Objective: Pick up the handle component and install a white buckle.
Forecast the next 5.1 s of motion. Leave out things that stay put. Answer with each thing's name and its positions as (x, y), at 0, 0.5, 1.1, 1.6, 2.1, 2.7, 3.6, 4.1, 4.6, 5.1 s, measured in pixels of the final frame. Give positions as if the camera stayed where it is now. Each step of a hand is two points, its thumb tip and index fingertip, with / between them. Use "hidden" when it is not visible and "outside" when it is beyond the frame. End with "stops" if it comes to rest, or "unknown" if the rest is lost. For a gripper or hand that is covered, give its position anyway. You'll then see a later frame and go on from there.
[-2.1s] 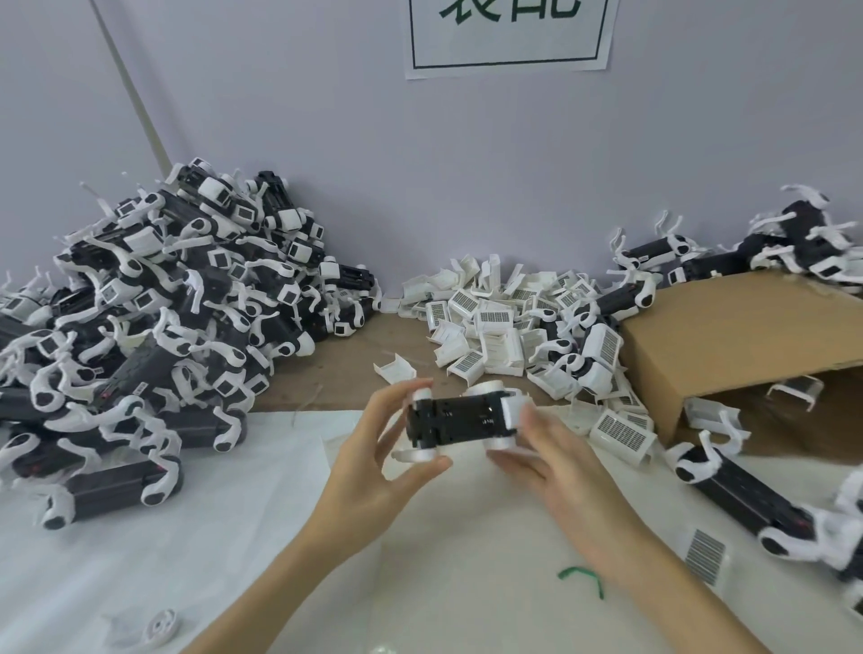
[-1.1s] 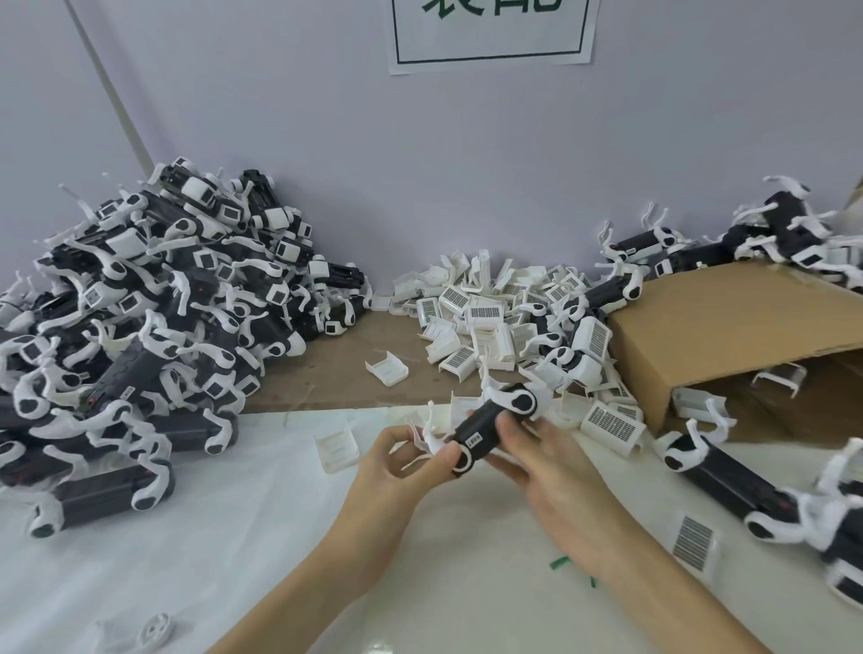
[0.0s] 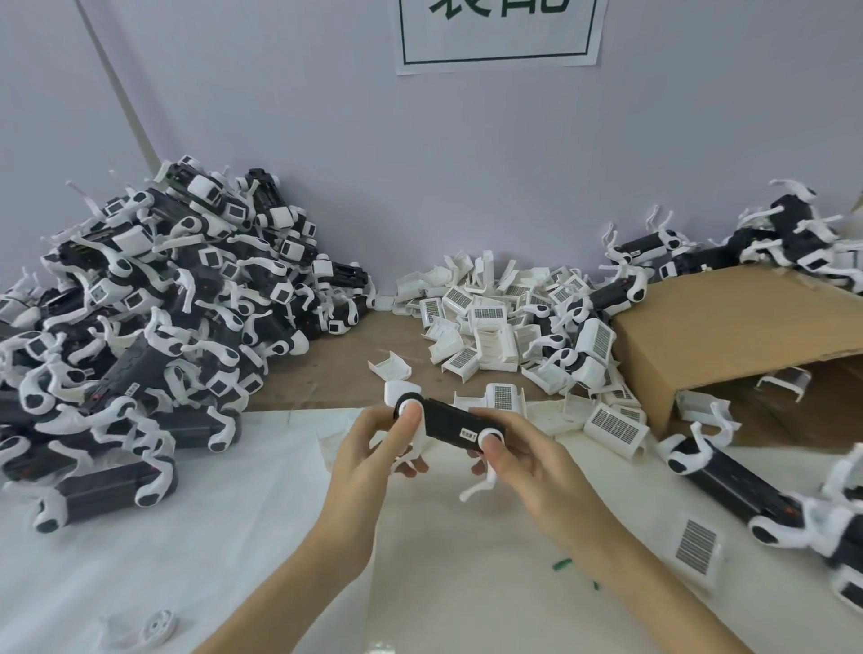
black and white robot dog toy body: (448, 423) (469, 438) (457, 422) (461, 446) (448, 434) (467, 434) (441, 448) (439, 457) (440, 457) (451, 443)
white buckle cover with barcode pattern: (469, 402) (469, 402) (469, 402) (469, 402) (469, 402) (469, 402) (473, 383) (460, 432) (457, 447) (452, 443)
left hand: (415, 405)/(421, 427) (487, 447)/(450, 437) (419, 410)/(430, 427) (450, 493)/(433, 417) (435, 434)/(424, 432) (404, 416)/(439, 441) (432, 440)/(415, 433) (403, 420)/(421, 441) (437, 431)/(426, 435) (438, 440)/(422, 401)
right hand: (488, 437)/(471, 413) (492, 472)/(461, 427) (490, 440)/(485, 404) (492, 477)/(487, 398) (486, 451)/(475, 401) (505, 431)/(489, 410) (473, 377)/(481, 371) (459, 437)/(446, 412) (445, 462)/(438, 434) (457, 454)/(456, 418)

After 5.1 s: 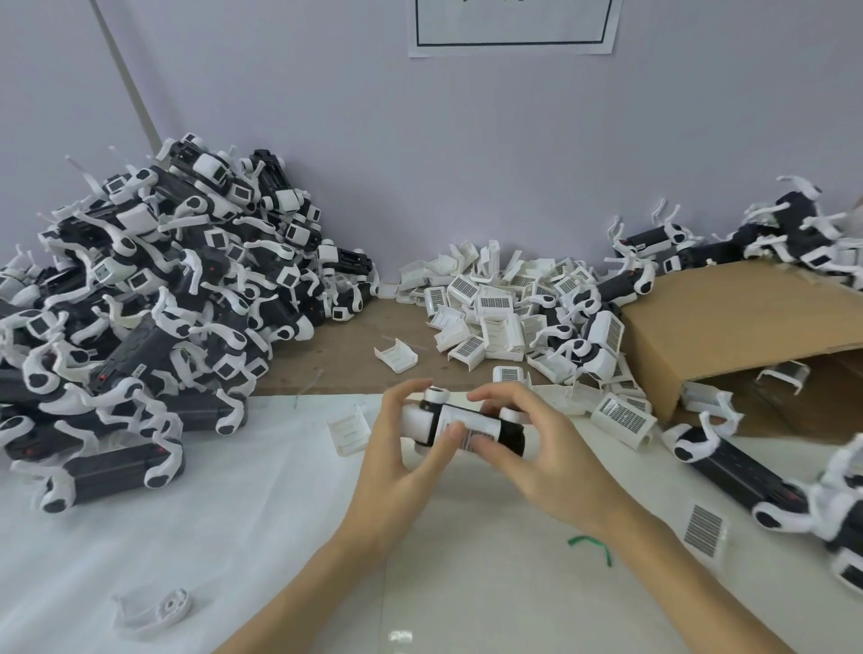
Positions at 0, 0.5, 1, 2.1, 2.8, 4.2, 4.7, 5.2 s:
black and white robot dog toy body: (467, 427) (455, 437) (462, 436) (460, 432) (470, 432) (457, 436) (463, 415) (433, 419)
white buckle cover with barcode pattern: (467, 427) (465, 450) (466, 430) (479, 425) (486, 429) (478, 429) (484, 411) (438, 406)
left hand: (455, 425)/(437, 386) (452, 429)/(437, 395) (455, 427)/(437, 384) (489, 456)/(447, 381) (455, 461)/(460, 416) (495, 460)/(432, 414) (420, 394)/(439, 415) (387, 378)/(421, 413)
right hand: (472, 439)/(471, 403) (473, 446)/(473, 431) (487, 412)/(479, 413) (481, 465)/(467, 406) (484, 436)/(474, 410) (474, 463)/(457, 399) (480, 438)/(471, 387) (470, 436)/(454, 395)

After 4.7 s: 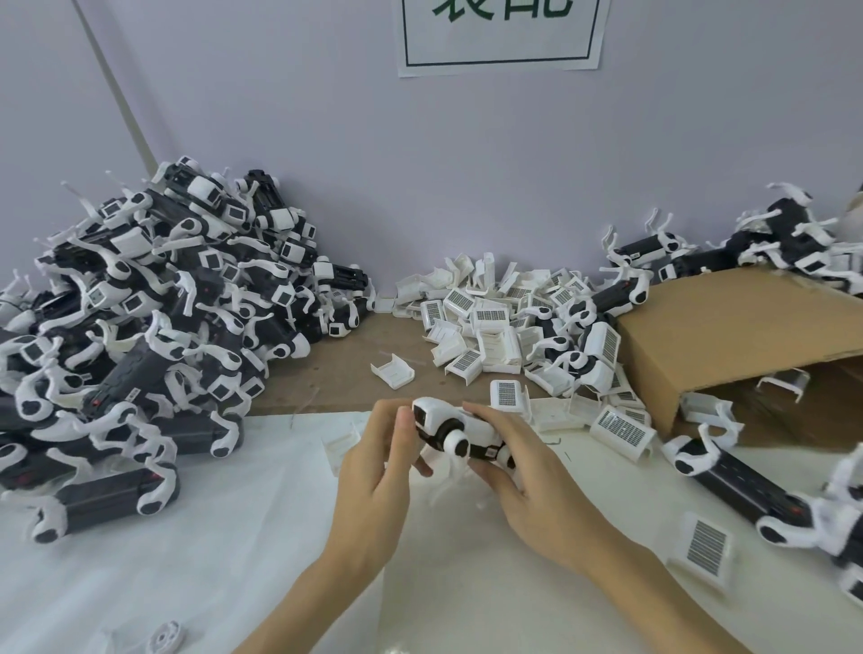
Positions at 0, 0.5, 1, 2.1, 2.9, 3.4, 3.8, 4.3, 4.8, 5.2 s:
black and white robot dog toy body: (458, 433) (428, 438) (443, 430) (439, 436) (672, 269) stops
white buckle cover with barcode pattern: (479, 429) (433, 425) (450, 417) (443, 423) hidden hidden hidden hidden hidden hidden
black and white robot dog toy body: hidden hidden hidden hidden hidden hidden (290, 302) (441, 373) (480, 434) (482, 422)
left hand: (413, 415)/(434, 435) (380, 398)/(416, 431) (413, 416)/(423, 410) (385, 416)/(423, 421) (403, 420)/(435, 450) (416, 399)/(423, 406) (298, 305)/(291, 279) (424, 386)/(409, 389) (459, 441)/(431, 465) (465, 427)/(431, 399)
right hand: (476, 456)/(466, 404) (466, 454)/(449, 413) (485, 443)/(465, 413) (476, 438)/(459, 420) (569, 360)/(545, 356) (533, 416)/(501, 421) (541, 414)/(505, 421) (536, 417)/(500, 418) (512, 420)/(494, 424) (519, 420)/(498, 414)

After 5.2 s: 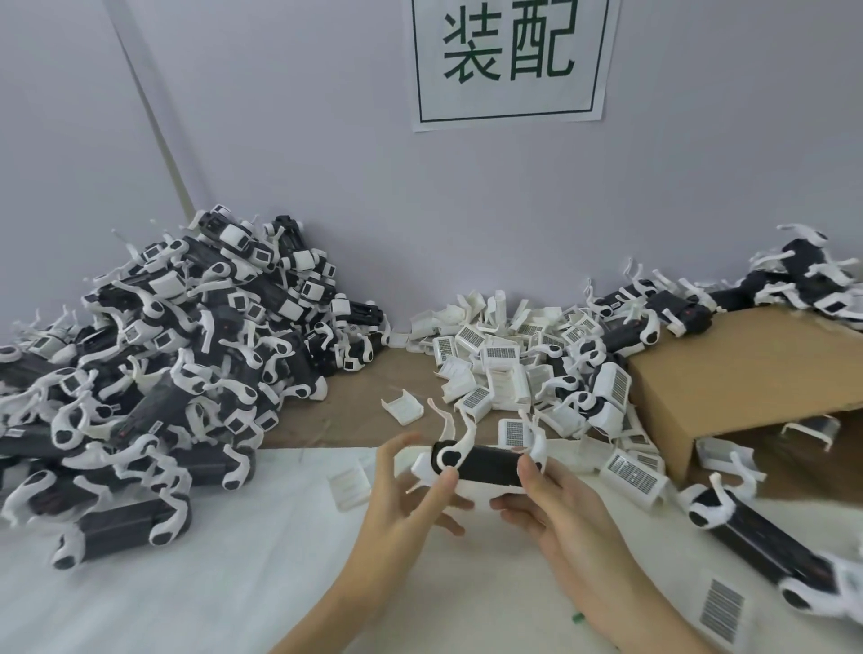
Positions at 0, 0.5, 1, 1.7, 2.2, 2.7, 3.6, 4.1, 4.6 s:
black and white robot dog toy body: (483, 464) (484, 474) (478, 472) (483, 489) (489, 494) (482, 485) (470, 472) (491, 478) (461, 478)
left hand: (464, 470)/(434, 439) (445, 518)/(454, 445) (452, 473)/(449, 442) (507, 528)/(467, 445) (459, 485)/(470, 451) (478, 522)/(451, 452) (448, 478)/(452, 465) (469, 476)/(463, 481) (463, 492)/(439, 431)
right hand: (520, 463)/(501, 456) (542, 448)/(501, 448) (524, 475)/(513, 443) (492, 526)/(485, 440) (489, 520)/(484, 451) (505, 521)/(511, 448) (507, 476)/(502, 453) (534, 476)/(503, 467) (486, 508)/(496, 448)

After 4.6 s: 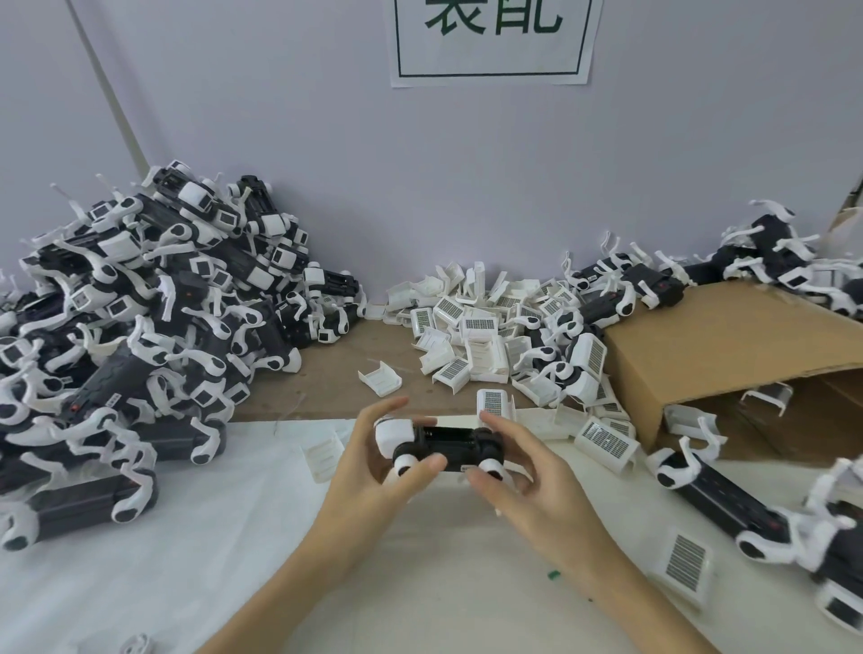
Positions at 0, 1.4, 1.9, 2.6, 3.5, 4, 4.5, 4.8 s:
black and white robot dog toy body: (442, 446) (432, 446) (445, 458) (447, 465) (451, 474) (447, 453) (449, 464) (445, 465)
white buckle cover with barcode pattern: (494, 403) (502, 382) (503, 415) (490, 445) (460, 465) (455, 459) (454, 470) (454, 473)
left hand: (445, 460)/(419, 400) (430, 457)/(408, 431) (443, 475)/(420, 432) (454, 491)/(431, 441) (453, 499)/(436, 449) (450, 481)/(423, 408) (444, 474)/(439, 432) (443, 474)/(433, 435)
right hand: (466, 475)/(476, 417) (498, 384)/(497, 370) (519, 406)/(494, 396) (465, 450)/(466, 428) (476, 440)/(457, 448) (453, 476)/(456, 436) (453, 481)/(448, 442) (455, 480)/(443, 443)

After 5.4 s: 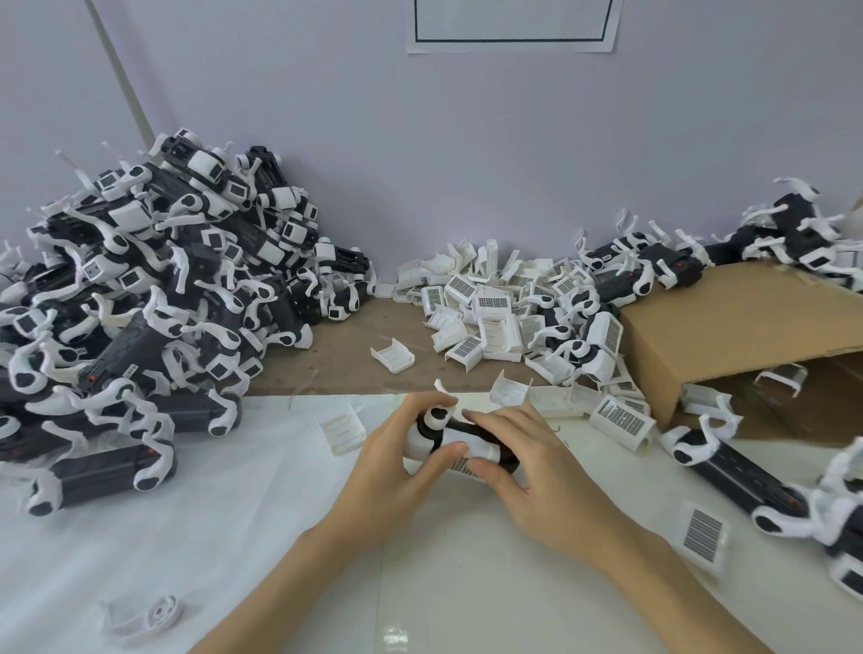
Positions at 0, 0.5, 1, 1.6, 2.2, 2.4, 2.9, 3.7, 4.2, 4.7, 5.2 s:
black and white robot dog toy body: (462, 442) (466, 443) (461, 423) (462, 434) (486, 431) (480, 409) (456, 408) (711, 220) stops
white buckle cover with barcode pattern: (469, 452) (471, 448) (462, 419) (461, 424) (486, 408) (494, 402) (459, 397) hidden hidden hidden hidden
black and white robot dog toy body: (286, 320) (286, 320) (286, 320) (286, 320) (286, 320) (286, 320) (286, 320) (286, 320) (296, 314) (487, 376) (480, 413)
left hand: (459, 443)/(454, 406) (463, 445)/(455, 411) (451, 425)/(438, 387) (453, 439)/(455, 414) (488, 427)/(499, 396) (434, 390)/(459, 377) (417, 391)/(429, 380) (409, 363)/(409, 369) (302, 340)/(310, 313) (487, 419)/(493, 368) (440, 399)/(419, 367)
right hand: (469, 456)/(465, 410) (470, 453)/(463, 424) (480, 448)/(481, 400) (470, 456)/(472, 418) (491, 449)/(481, 406) (493, 435)/(498, 396) (490, 408)/(479, 391) (524, 385)/(495, 394) (531, 387)/(502, 393) (526, 378)/(494, 367) (506, 424)/(503, 372)

